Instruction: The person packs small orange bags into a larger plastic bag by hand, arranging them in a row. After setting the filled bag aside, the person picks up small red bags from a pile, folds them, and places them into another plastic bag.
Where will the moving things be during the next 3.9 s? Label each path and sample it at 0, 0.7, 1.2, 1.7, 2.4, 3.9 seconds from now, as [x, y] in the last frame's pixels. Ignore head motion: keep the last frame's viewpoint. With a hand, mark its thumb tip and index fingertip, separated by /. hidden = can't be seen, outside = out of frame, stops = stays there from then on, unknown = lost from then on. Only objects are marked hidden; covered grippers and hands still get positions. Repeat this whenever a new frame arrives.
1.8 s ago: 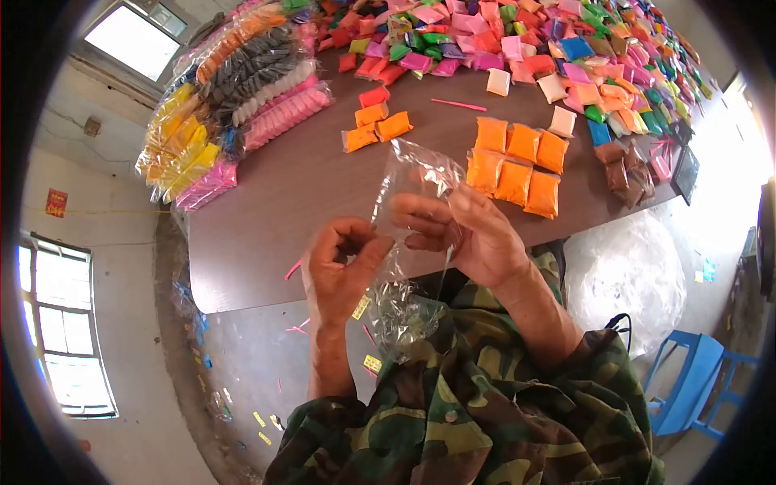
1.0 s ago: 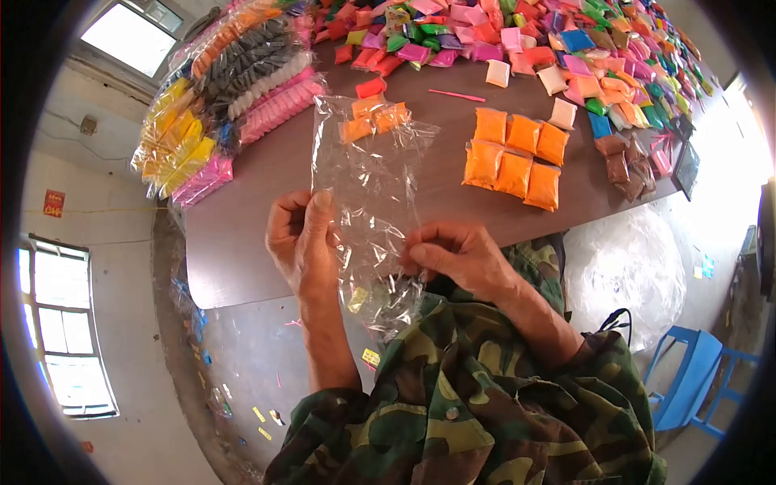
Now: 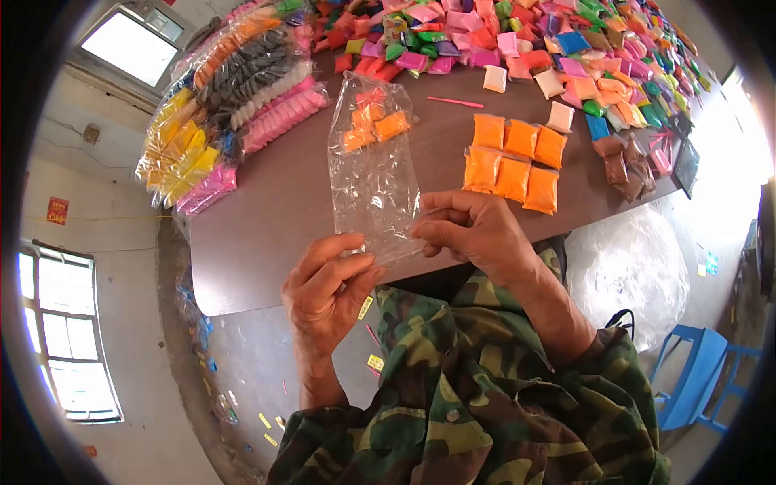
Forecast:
clear plastic bag: [373, 176] [378, 182] [374, 189] [371, 190] [378, 183] [376, 208]
left hand: [379, 269]/[367, 258] [379, 250]/[366, 240] [370, 241]/[361, 238] [383, 255]/[373, 249] [400, 275]/[387, 265] [391, 293]/[374, 275]
right hand: [420, 229]/[417, 207] [410, 246]/[413, 216] [415, 247]/[411, 227] [426, 224]/[416, 231] [434, 205]/[429, 211] [446, 230]/[443, 225]

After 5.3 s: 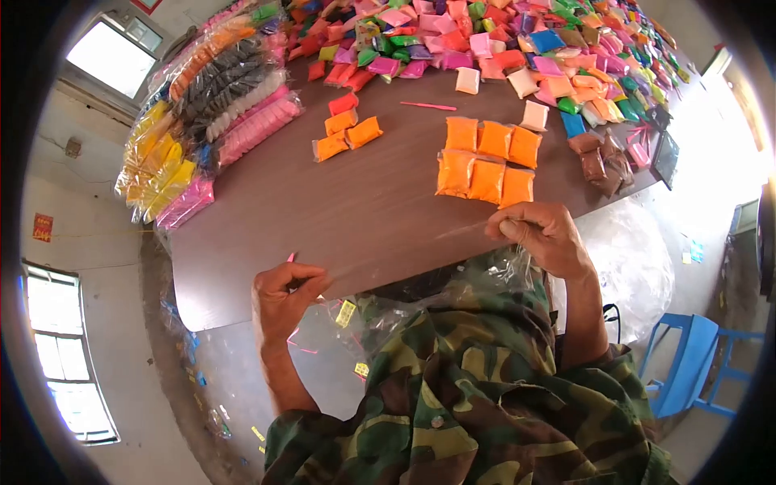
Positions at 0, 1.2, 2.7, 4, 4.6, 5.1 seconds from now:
clear plastic bag: [418, 276] [585, 141] [471, 158] [475, 136] [459, 140] [454, 149]
pair of small orange bags: [486, 181] [486, 181] [486, 181] [486, 181] [335, 205] [341, 211]
pair of small orange bags: [518, 187] [516, 185] [372, 208] stops
pair of small orange bags: [455, 173] [445, 165] [310, 220] [314, 218] [318, 209] [327, 213]
pair of small orange bags: [524, 147] [520, 138] [367, 161] stops
pair of small orange bags: [493, 139] [484, 134] [339, 175] stops
pair of small orange bags: [461, 133] [456, 132] [313, 179] stops
left hand: [325, 278]/[322, 272] [535, 201]/[530, 148] [361, 128]/[341, 108] [310, 234]/[298, 214] [337, 226]/[319, 198] [348, 237]/[327, 216]
right hand: [503, 224]/[491, 223] [663, 163]/[656, 154] [553, 132]/[543, 129] [560, 131]/[554, 124] [547, 134]/[542, 126] [539, 140]/[537, 129]

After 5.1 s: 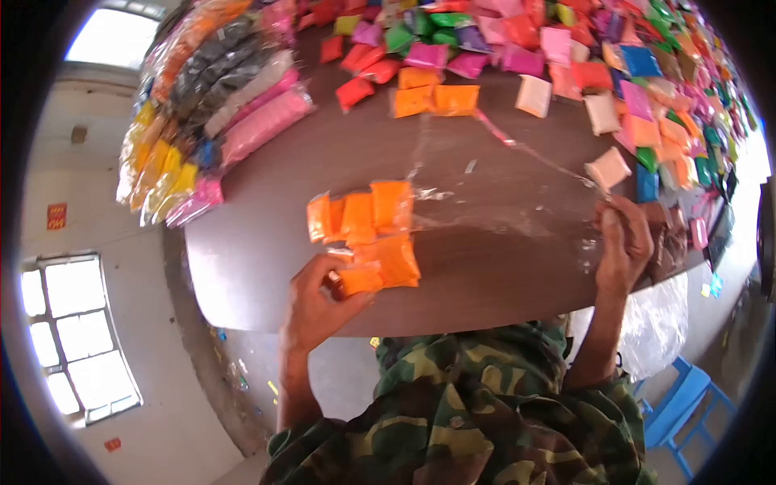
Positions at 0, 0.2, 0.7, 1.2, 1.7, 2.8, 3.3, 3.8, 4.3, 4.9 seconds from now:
clear plastic bag: [503, 194] [504, 213] [502, 208] [483, 216] [503, 221] [498, 228] [486, 229] [491, 235] [491, 230] [459, 253]
pair of small orange bags: [359, 279] [332, 280] [542, 242] [554, 255] [551, 259] [552, 263] [546, 263] [551, 265] [546, 259] [519, 262]
left hand: [367, 297]/[344, 269] [347, 300]/[313, 253] [539, 262]/[529, 222] [534, 271]/[538, 246] [553, 253]/[548, 222] [552, 283]/[557, 239] [542, 277]/[557, 239] [544, 275]/[554, 239] [547, 278]/[550, 254] [374, 274]/[364, 265]
right hand: [608, 213]/[609, 196] [597, 221]/[605, 201] [573, 236]/[579, 218] [576, 239]/[562, 224] [574, 252]/[561, 230] [578, 251]/[563, 226] [563, 256]/[564, 228] [566, 254]/[564, 236] [561, 253]/[562, 232] [546, 256]/[541, 242]

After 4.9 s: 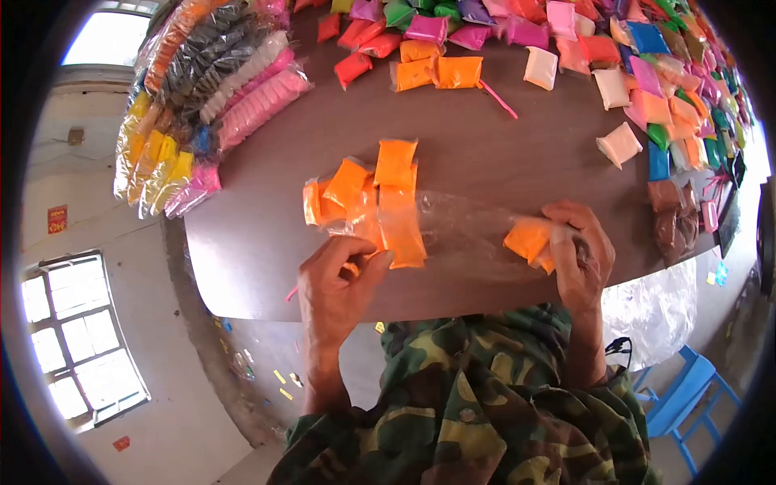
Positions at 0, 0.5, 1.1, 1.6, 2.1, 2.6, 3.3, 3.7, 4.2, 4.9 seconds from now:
clear plastic bag: [467, 230] [494, 220] [503, 217] [506, 219] [517, 206] [505, 195] [490, 198] [488, 185] [488, 198] [480, 207]
pair of small orange bags: [531, 240] [562, 239] [570, 237] [566, 240] [561, 242] [564, 239] [559, 236] [552, 234] [550, 242] [546, 243]
pair of small orange bags: [405, 242] [405, 242] [426, 265] [420, 287] [525, 272] [547, 235] [546, 257] [539, 247] [537, 245] [533, 234]
left hand: [377, 255]/[366, 245] [386, 244]/[372, 229] [416, 283]/[400, 241] [415, 297]/[410, 262] [515, 272]/[507, 237] [543, 238]/[548, 202] [550, 265]/[567, 219] [538, 260]/[555, 215] [529, 254]/[542, 210] [336, 246]/[320, 242]
right hand: [560, 233]/[555, 219] [591, 223]/[587, 212] [604, 214]/[596, 203] [593, 217]/[586, 205] [585, 226]/[590, 188] [578, 229]/[581, 198] [574, 222]/[569, 192] [565, 214]/[566, 187] [557, 221]/[560, 193] [548, 221]/[562, 190]

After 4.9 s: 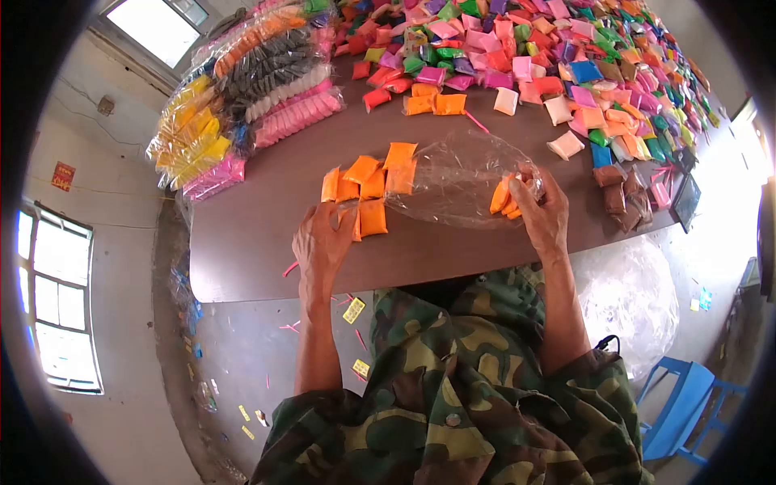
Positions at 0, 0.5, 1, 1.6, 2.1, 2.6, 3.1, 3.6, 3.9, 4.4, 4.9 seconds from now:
pair of small orange bags: [366, 219] [373, 219] [373, 238] [463, 184] [484, 187] [489, 185] [489, 179] [487, 184] stops
left hand: [347, 213]/[333, 210] [377, 203]/[352, 201] [380, 240]/[361, 224] [476, 182]/[450, 176] [494, 202]/[475, 170] [485, 198]/[481, 171] [478, 197]/[472, 169] [462, 231]/[467, 207] [460, 215]/[466, 203] [462, 204]/[478, 190] [469, 199]/[483, 176]
right hand: [510, 183]/[520, 167] [512, 182]/[520, 168] [512, 182]/[520, 167] [511, 182]/[520, 168] [513, 180]/[520, 168] [512, 180]/[521, 168] [512, 179]/[520, 167] [510, 181]/[521, 168] [500, 199]/[517, 168] [506, 190]/[512, 170] [509, 183]/[513, 174]

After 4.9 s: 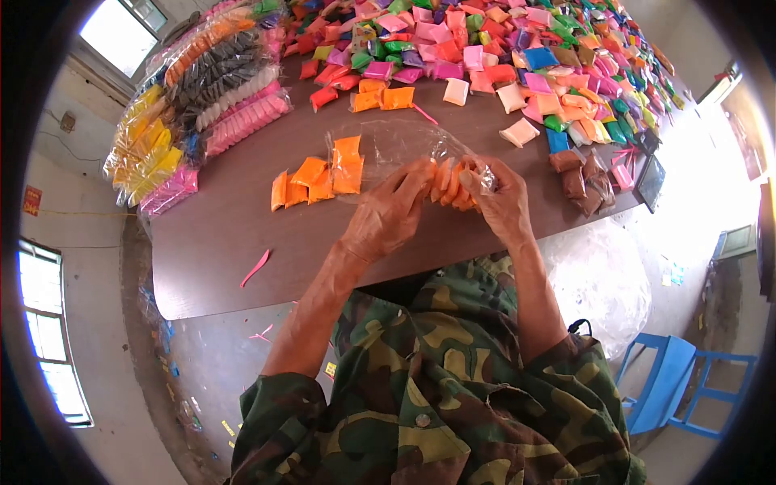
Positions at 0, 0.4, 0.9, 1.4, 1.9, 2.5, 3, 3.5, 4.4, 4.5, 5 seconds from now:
clear plastic bag: [410, 160] [413, 161] [428, 170] [439, 168] [442, 171] [440, 171] [441, 171] [444, 174] [458, 170] stops
pair of small orange bags: [467, 194] [465, 194] [485, 192] [500, 190] [514, 191] stops
pair of small orange bags: [455, 184] [450, 186] [469, 184] [485, 182] [496, 186] stops
pair of small orange bags: [439, 179] [432, 181] [450, 181] [466, 180] [474, 184] stops
pair of small orange bags: [347, 165] [347, 165] [347, 165] [347, 165] [347, 165] [349, 166] [349, 178] [331, 220] [445, 167] [451, 172] [459, 176]
left hand: [418, 194]/[431, 170] [417, 197]/[422, 163] [431, 200]/[435, 171] [447, 200]/[455, 167] [429, 211]/[426, 187] [359, 161]/[338, 154] [350, 171]/[340, 155] [333, 221]/[324, 199] [454, 172]/[436, 152] [456, 176]/[448, 149] [456, 194]/[461, 156]
right hand: [459, 175]/[463, 165] [457, 175]/[461, 165] [478, 166]/[480, 157] [502, 165]/[495, 157] [519, 167]/[509, 162] [519, 170]/[510, 163] [518, 169]/[509, 164] [519, 169]/[510, 165] [515, 171]/[508, 165] stops

